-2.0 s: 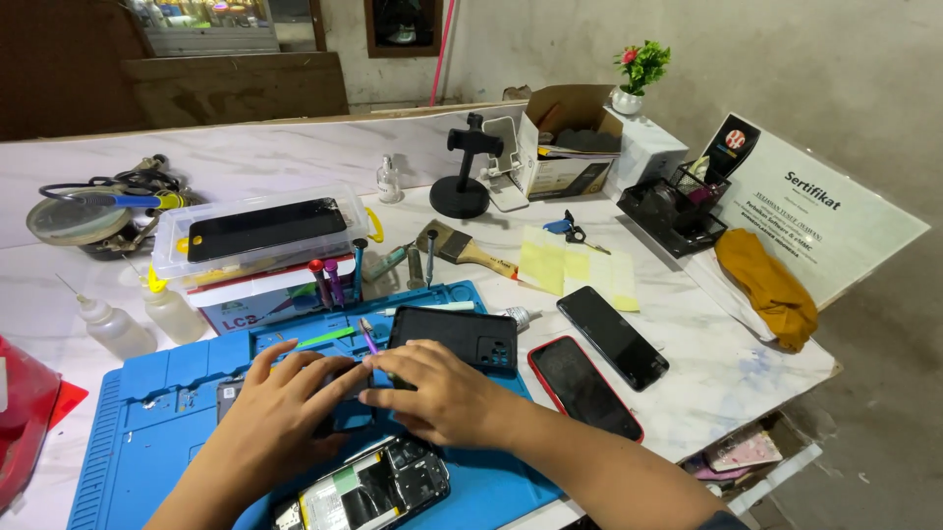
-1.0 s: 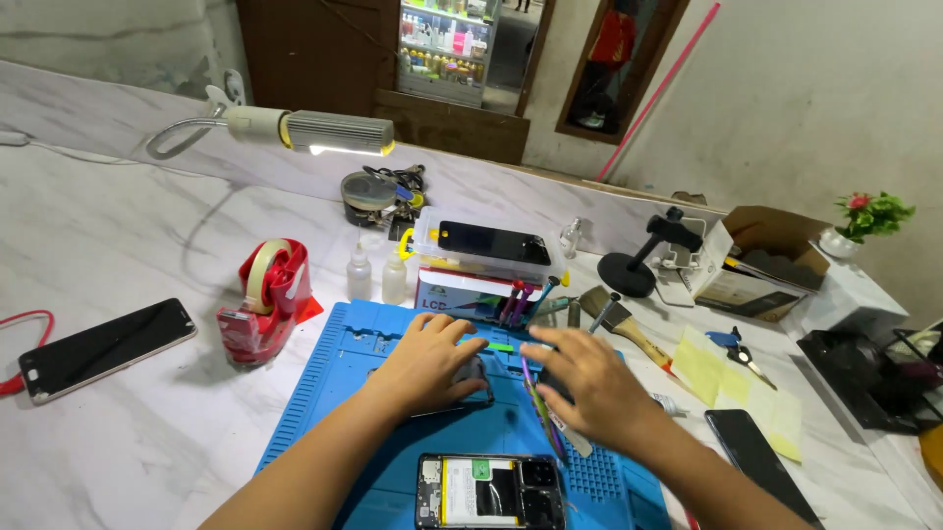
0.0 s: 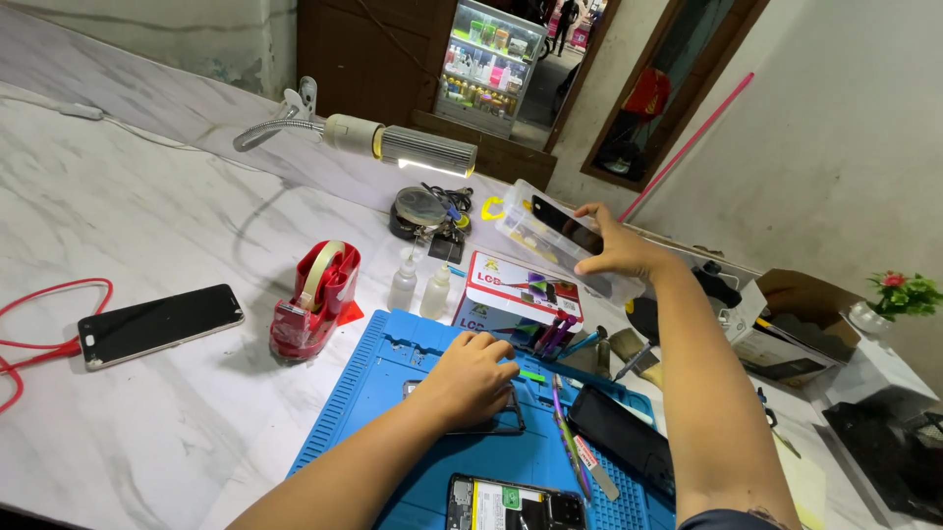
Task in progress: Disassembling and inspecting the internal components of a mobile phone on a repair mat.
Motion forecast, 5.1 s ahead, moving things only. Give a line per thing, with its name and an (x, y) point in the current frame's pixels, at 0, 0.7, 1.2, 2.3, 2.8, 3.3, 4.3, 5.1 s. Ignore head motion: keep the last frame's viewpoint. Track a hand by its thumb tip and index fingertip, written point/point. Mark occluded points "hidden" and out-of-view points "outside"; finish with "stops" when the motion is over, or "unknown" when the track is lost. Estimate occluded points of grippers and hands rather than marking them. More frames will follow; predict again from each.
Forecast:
clear plastic box with yellow latches: (557, 240) (557, 254) (554, 262) (525, 273) stops
cracked black phone screen: (567, 225) (576, 243) (576, 246) (532, 265) stops
phone back cover with camera cutout: (471, 412) (475, 410) (474, 407) (491, 401) (485, 404) (479, 407) (492, 411) (497, 407)
rainbow-handled toothbrush: (569, 437) (569, 437) (569, 437) (569, 437) (569, 437) (569, 437) (588, 424) (615, 422)
left hand: (505, 389)/(511, 374) (505, 391)/(512, 376) (506, 393)/(513, 377) (518, 397)/(527, 383) (515, 395)/(523, 379) (512, 395)/(517, 385) (502, 400)/(511, 381) (495, 439)/(513, 376)
right hand: (569, 277)/(572, 222) (596, 303)/(587, 225) (590, 312)/(575, 229) unknown

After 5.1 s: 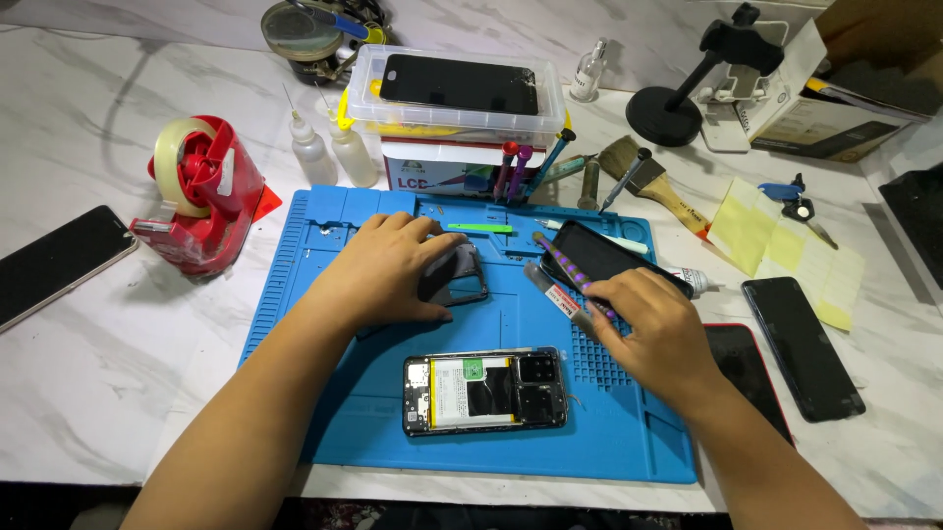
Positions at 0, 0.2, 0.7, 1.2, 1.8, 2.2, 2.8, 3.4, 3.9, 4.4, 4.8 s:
phone back cover with camera cutout: (439, 283) (432, 283) (434, 279) (469, 255) (539, 286) (598, 350) (559, 345) (541, 309) (515, 266) (516, 265) (526, 272)
rainbow-handled toothbrush: (578, 277) (587, 272) (568, 280) (560, 300) (588, 315) stops
left hand: (442, 318)/(455, 242) (434, 321)/(446, 229) (416, 314)/(434, 222) (453, 291)/(466, 215) (536, 330)/(531, 249) (538, 413)/(608, 335) (546, 364)/(595, 348) (496, 293)/(582, 321) (475, 263)/(549, 253) (475, 263)/(549, 253) (506, 311)/(534, 243)
right hand: (590, 306)/(584, 295) (600, 292)/(610, 285) (598, 297)/(613, 300) (582, 327)/(580, 309) (602, 302)/(617, 282) (652, 302)/(658, 302) (623, 301)/(624, 302) (635, 328)/(637, 331) (579, 309)/(577, 309) (570, 331)/(595, 343) (580, 329)/(568, 317)

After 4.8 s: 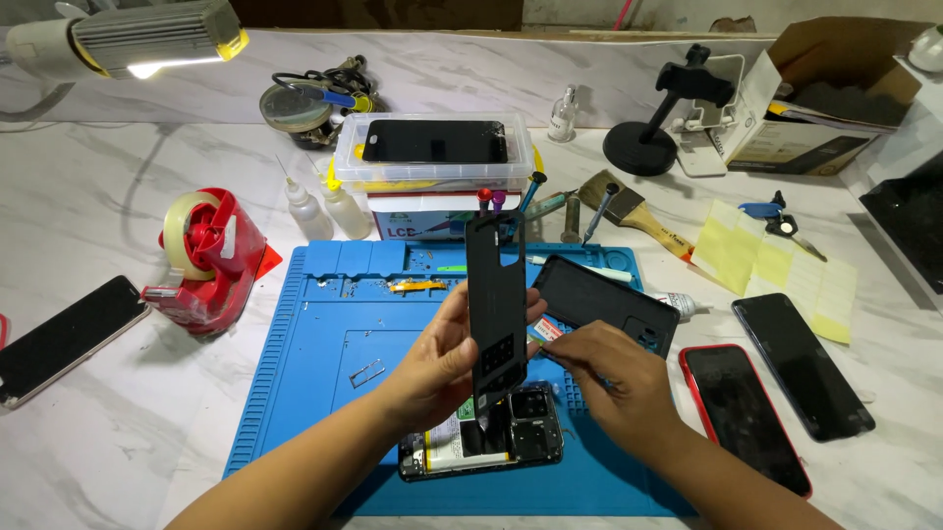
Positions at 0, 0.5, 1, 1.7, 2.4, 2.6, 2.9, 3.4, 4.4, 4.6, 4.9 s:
phone back cover with camera cutout: (497, 309) (513, 342) (523, 338) (487, 322) (450, 282) (454, 284) (459, 286) (458, 290) (460, 288) (472, 299) (479, 315)
left hand: (474, 348)/(506, 281) (516, 419)/(520, 294) (531, 401)/(519, 288) (478, 364)/(506, 279) (459, 325)/(462, 238) (464, 331)/(465, 241) (469, 335)/(470, 243) (468, 340)/(471, 245) (469, 342)/(478, 255) (469, 343)/(494, 269) (469, 358)/(519, 293)
right hand: (560, 359)/(547, 349) (551, 372)/(563, 377) (574, 424)/(580, 436) (570, 351)/(577, 362) (558, 361)/(547, 354) (548, 357)/(549, 346) (531, 346)/(529, 338) (556, 338)/(548, 338) (551, 377)/(544, 393) (551, 374)/(542, 360) (554, 368)/(554, 356)

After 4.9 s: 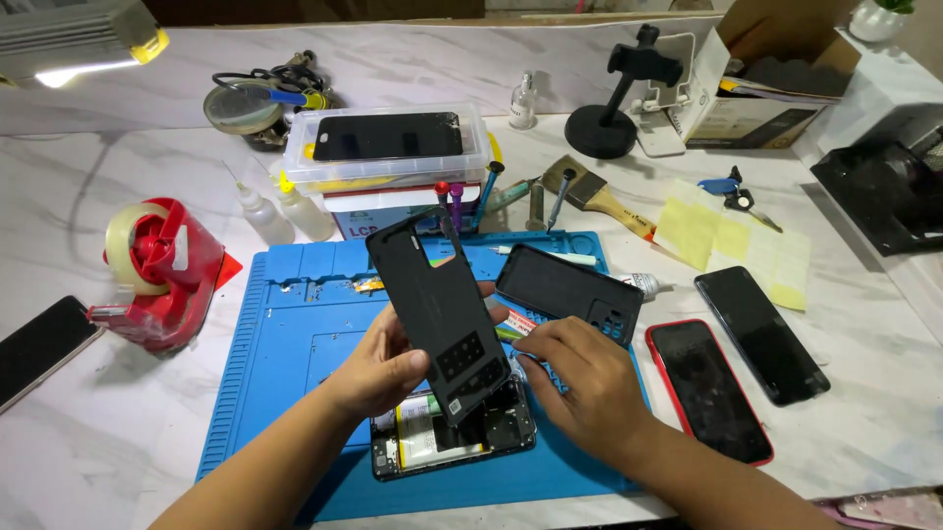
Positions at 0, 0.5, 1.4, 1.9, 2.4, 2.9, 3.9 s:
phone back cover with camera cutout: (438, 312) (447, 321) (440, 320) (446, 328) (456, 328) (385, 276) (371, 296)
left hand: (426, 358)/(480, 286) (444, 385)/(468, 274) (445, 392)/(459, 268) (452, 405)/(461, 276) (454, 398)/(459, 277) (388, 331)/(397, 224) (435, 362)/(443, 271)
right hand: (521, 358)/(520, 347) (515, 360)/(513, 354) (539, 358)/(528, 359) (518, 363)/(513, 349) (523, 360)/(526, 362) (524, 357)/(509, 347) (532, 351)/(526, 366)

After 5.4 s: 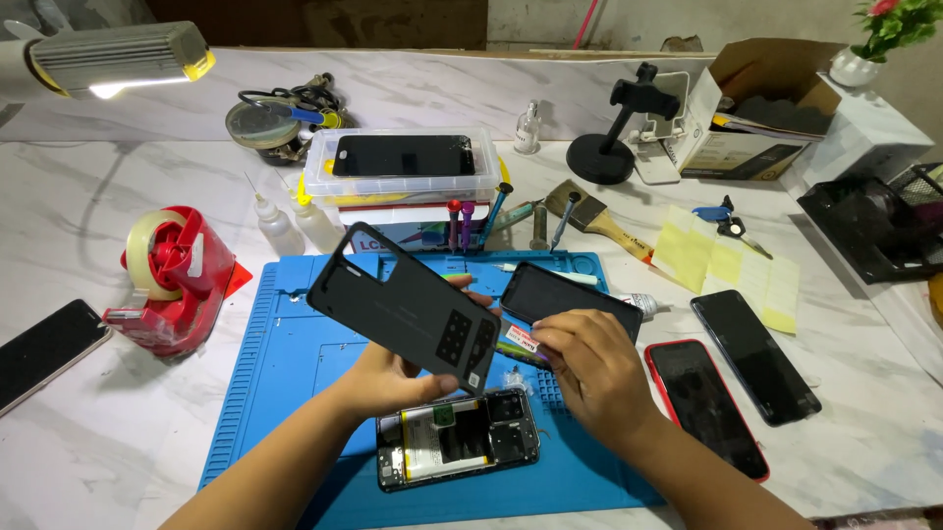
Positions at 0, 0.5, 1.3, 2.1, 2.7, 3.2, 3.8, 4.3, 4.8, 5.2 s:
phone back cover with camera cutout: (405, 308) (401, 295) (436, 310) (468, 381) (464, 384) (466, 398) (463, 401) (466, 416) (481, 407) (469, 405)
flat metal pry blade with red label: (522, 337) (519, 338) (563, 321) (534, 329) (537, 340) (533, 354) (539, 364) (539, 367) (537, 372) (543, 363)
left hand: (460, 383)/(472, 283) (456, 359)/(460, 270) (443, 316)/(462, 324) (473, 353)/(495, 348) (461, 343)/(499, 333) (472, 351)/(514, 384) (473, 357)/(501, 417) (482, 367)/(508, 422) (493, 371)/(499, 428) (482, 357)/(506, 409)
right hand: (546, 350)/(537, 335) (538, 347)/(536, 340) (555, 320)/(556, 313) (545, 344)/(540, 297) (551, 342)/(519, 326) (544, 355)/(519, 348) (543, 373)/(520, 369) (540, 379)/(527, 381) (539, 383)/(530, 396) (544, 379)/(521, 374)

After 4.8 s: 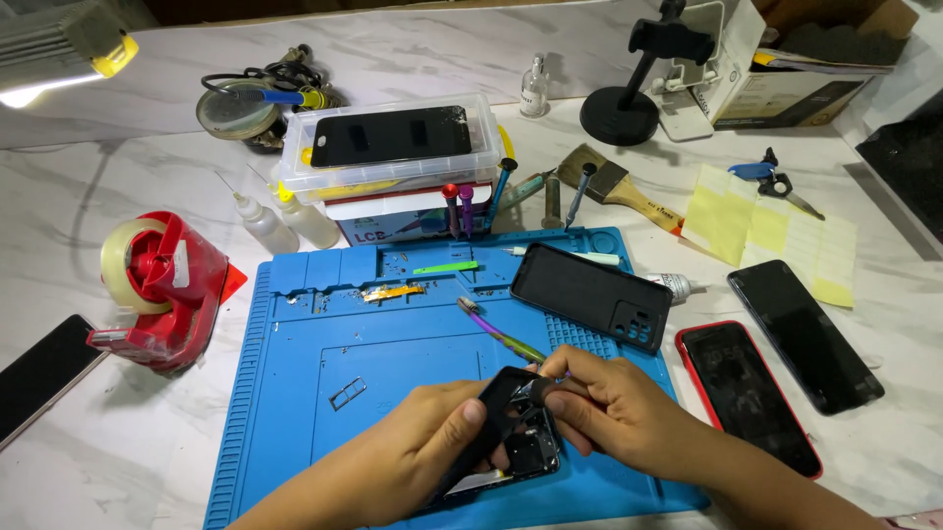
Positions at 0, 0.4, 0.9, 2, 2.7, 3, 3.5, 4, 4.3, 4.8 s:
phone back cover with camera cutout: (479, 434) (468, 427) (498, 424) (505, 432) (494, 397) (488, 393) (495, 418) (485, 411) (447, 404) (470, 419)
flat metal pry blade with red label: (544, 389) (550, 374) (556, 390) (557, 400) (548, 344) hidden hidden hidden (548, 338) (553, 370)
left hand: (489, 397)/(503, 453) (478, 376)/(512, 425) (501, 416)/(536, 420) (496, 436)/(544, 380) (489, 439)/(529, 337) (498, 453)/(518, 339) (502, 477)/(537, 361) (492, 470)/(526, 353) (452, 361)/(507, 307) (474, 359)/(524, 400)
right hand: (547, 396)/(539, 406) (554, 388)/(529, 380) (548, 398)/(561, 412) (545, 406)/(568, 423) (552, 362)/(546, 316) (564, 342)/(566, 328) (555, 366)/(557, 355) (560, 349)/(551, 344) (572, 351)/(548, 322) (559, 375)/(537, 363)

